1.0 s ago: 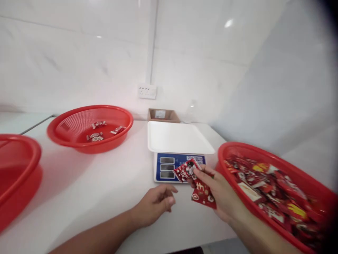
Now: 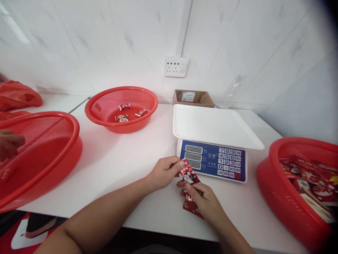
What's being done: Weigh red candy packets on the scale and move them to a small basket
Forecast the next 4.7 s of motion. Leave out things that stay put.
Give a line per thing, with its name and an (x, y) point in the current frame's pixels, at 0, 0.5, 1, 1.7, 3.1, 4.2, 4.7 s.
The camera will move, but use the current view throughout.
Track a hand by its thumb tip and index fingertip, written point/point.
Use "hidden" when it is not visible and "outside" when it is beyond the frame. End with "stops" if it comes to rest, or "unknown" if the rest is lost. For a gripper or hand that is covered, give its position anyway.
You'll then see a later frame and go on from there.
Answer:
red printed candy packets: (191, 186) (192, 187) (191, 185) (188, 189) (192, 185) (219, 127) (216, 125)
left hand: (185, 162)/(180, 173) (184, 159)/(180, 173) (183, 159)/(177, 171) (184, 161)/(178, 166) (177, 153)/(176, 169) (185, 163)/(185, 178) (192, 173)/(190, 187)
right hand: (185, 182)/(178, 184) (188, 179)/(181, 180) (188, 180)/(181, 182) (185, 184)/(181, 190) (190, 178)/(184, 181) (211, 129)/(215, 120) (300, 161)/(290, 143)

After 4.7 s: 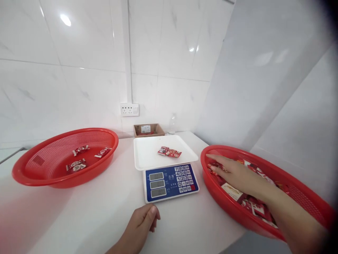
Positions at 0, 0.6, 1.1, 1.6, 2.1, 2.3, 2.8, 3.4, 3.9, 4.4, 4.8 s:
handful of small red candy packets: hidden hidden hidden hidden (215, 166) (224, 154) (200, 141) (184, 145) (181, 150) stops
left hand: (156, 204)/(159, 222) (161, 205)/(161, 222) (160, 205)/(160, 221) (161, 205)/(160, 221) (162, 206)/(161, 221) (162, 207)/(160, 221) (160, 207)/(160, 221) stops
right hand: (211, 166)/(205, 155) (236, 178)/(226, 179) (217, 175)/(207, 166) (219, 184)/(208, 170) (215, 170)/(213, 168) (225, 160)/(218, 157) (196, 141)/(196, 138) (176, 139)/(178, 140) (179, 141)/(180, 143) (175, 150)/(172, 150) (179, 152)/(177, 150)

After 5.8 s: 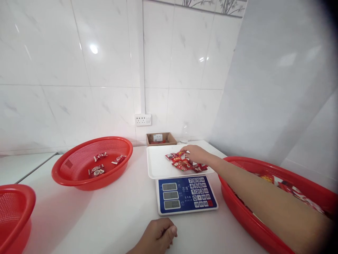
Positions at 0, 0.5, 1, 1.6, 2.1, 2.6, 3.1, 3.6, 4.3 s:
handful of small red candy packets: (191, 162) (191, 161) (191, 161) (184, 160) stops
small red candy packet with white label: (209, 165) (208, 164) (216, 167) (210, 171) (186, 183) (156, 199) (158, 199) stops
left hand: (176, 226)/(175, 239) (177, 227)/(176, 240) (176, 229)/(175, 239) (178, 228)/(176, 240) (162, 209)/(175, 220) (160, 203)/(157, 210) (156, 199)/(154, 209) (156, 198)/(159, 213) (153, 195)/(158, 212)
right hand: (186, 154)/(180, 153) (193, 150)/(190, 149) (194, 165)/(195, 159) (186, 159)/(186, 158) (151, 187)/(146, 184) (159, 196)/(158, 198) (158, 197)/(162, 212) (160, 196)/(162, 217) (158, 198)/(158, 218)

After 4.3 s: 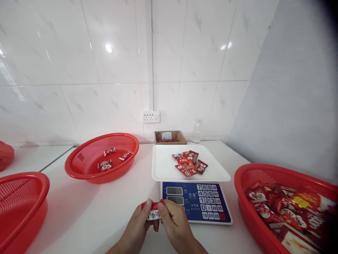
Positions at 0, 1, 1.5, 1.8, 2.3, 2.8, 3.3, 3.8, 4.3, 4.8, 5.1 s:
small red candy packet with white label: (153, 211) (152, 213) (152, 214) (152, 215) (152, 212) (152, 215) (150, 213) (164, 167) (176, 162) hidden hidden
left hand: (152, 200)/(157, 218) (151, 201)/(160, 216) (150, 201)/(160, 216) (149, 202)/(160, 214) (150, 200)/(158, 215) (151, 200)/(158, 219) (150, 200)/(154, 216) (160, 162)/(161, 172) (179, 158)/(176, 152) (202, 181)/(192, 157) (197, 179)/(187, 156)
right hand: (157, 203)/(157, 225) (157, 205)/(158, 227) (156, 205)/(157, 227) (156, 208)/(156, 228) (156, 206)/(156, 226) (155, 205)/(156, 227) (156, 207)/(155, 224) (140, 233)/(149, 244) (142, 242)/(148, 249) (139, 253)/outside outside

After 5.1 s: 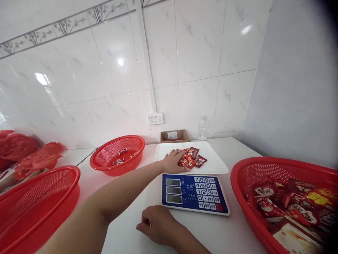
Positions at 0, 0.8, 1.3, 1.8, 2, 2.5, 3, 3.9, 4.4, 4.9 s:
red printed candy packets: (184, 161) (171, 156) (159, 190) (153, 190) (153, 192) (155, 188) (171, 179) hidden hidden hidden
handful of small red candy packets: (194, 157) (192, 156) (192, 156) (192, 156) (192, 156) (192, 156) (192, 156) (195, 157) (186, 158) (185, 156)
small red candy packet with white label: hidden hidden (170, 158) (173, 157) (179, 158) (166, 164) stops
left hand: (192, 171)/(186, 151) (175, 157)/(173, 155) (163, 172)/(165, 178) (176, 160)/(173, 155) (183, 160)/(180, 157) (183, 161)/(181, 155) (168, 171)/(164, 172) (207, 159)/(198, 148) (193, 164)/(191, 155) (189, 164)/(190, 153)
right hand: (139, 226)/(143, 228) (141, 210)/(140, 208) (161, 180)/(153, 182) (155, 183)/(149, 183) (154, 184)/(148, 184) (153, 184)/(149, 183) (167, 176)/(161, 184) (158, 180)/(152, 192) (149, 188)/(141, 197) (147, 189)/(141, 198)

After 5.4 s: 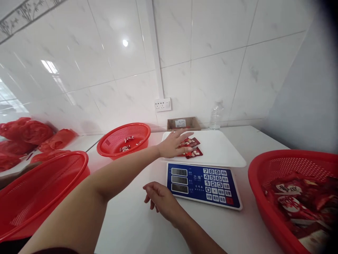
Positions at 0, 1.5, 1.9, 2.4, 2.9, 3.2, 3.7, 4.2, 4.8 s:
red printed candy packets: hidden (178, 150) (178, 150) (178, 150) (178, 150) (178, 150) (178, 150) (178, 150) (186, 147)
empty red plastic basket: (40, 192) (40, 192) (50, 182) (70, 211) (110, 174) (117, 171) (125, 159) (126, 155) (126, 155)
red plastic basket with a few candies: (124, 141) (124, 141) (124, 141) (124, 141) (66, 145) (48, 158) (24, 186) stops
left hand: (192, 149)/(194, 134) (104, 150)/(103, 147) (97, 158)/(111, 153) (100, 165)/(102, 156) (100, 153)/(98, 146) (107, 152)/(107, 145) (102, 152)/(100, 149) (153, 143)/(152, 135) (183, 153)/(187, 146)
right hand: (147, 187)/(142, 192) (142, 215)/(138, 212) (143, 214)/(138, 212) (144, 212)/(141, 215) (144, 213)/(143, 217) (144, 212)/(142, 215) (144, 213)/(141, 216) (144, 214)/(140, 213) (146, 215)/(139, 213)

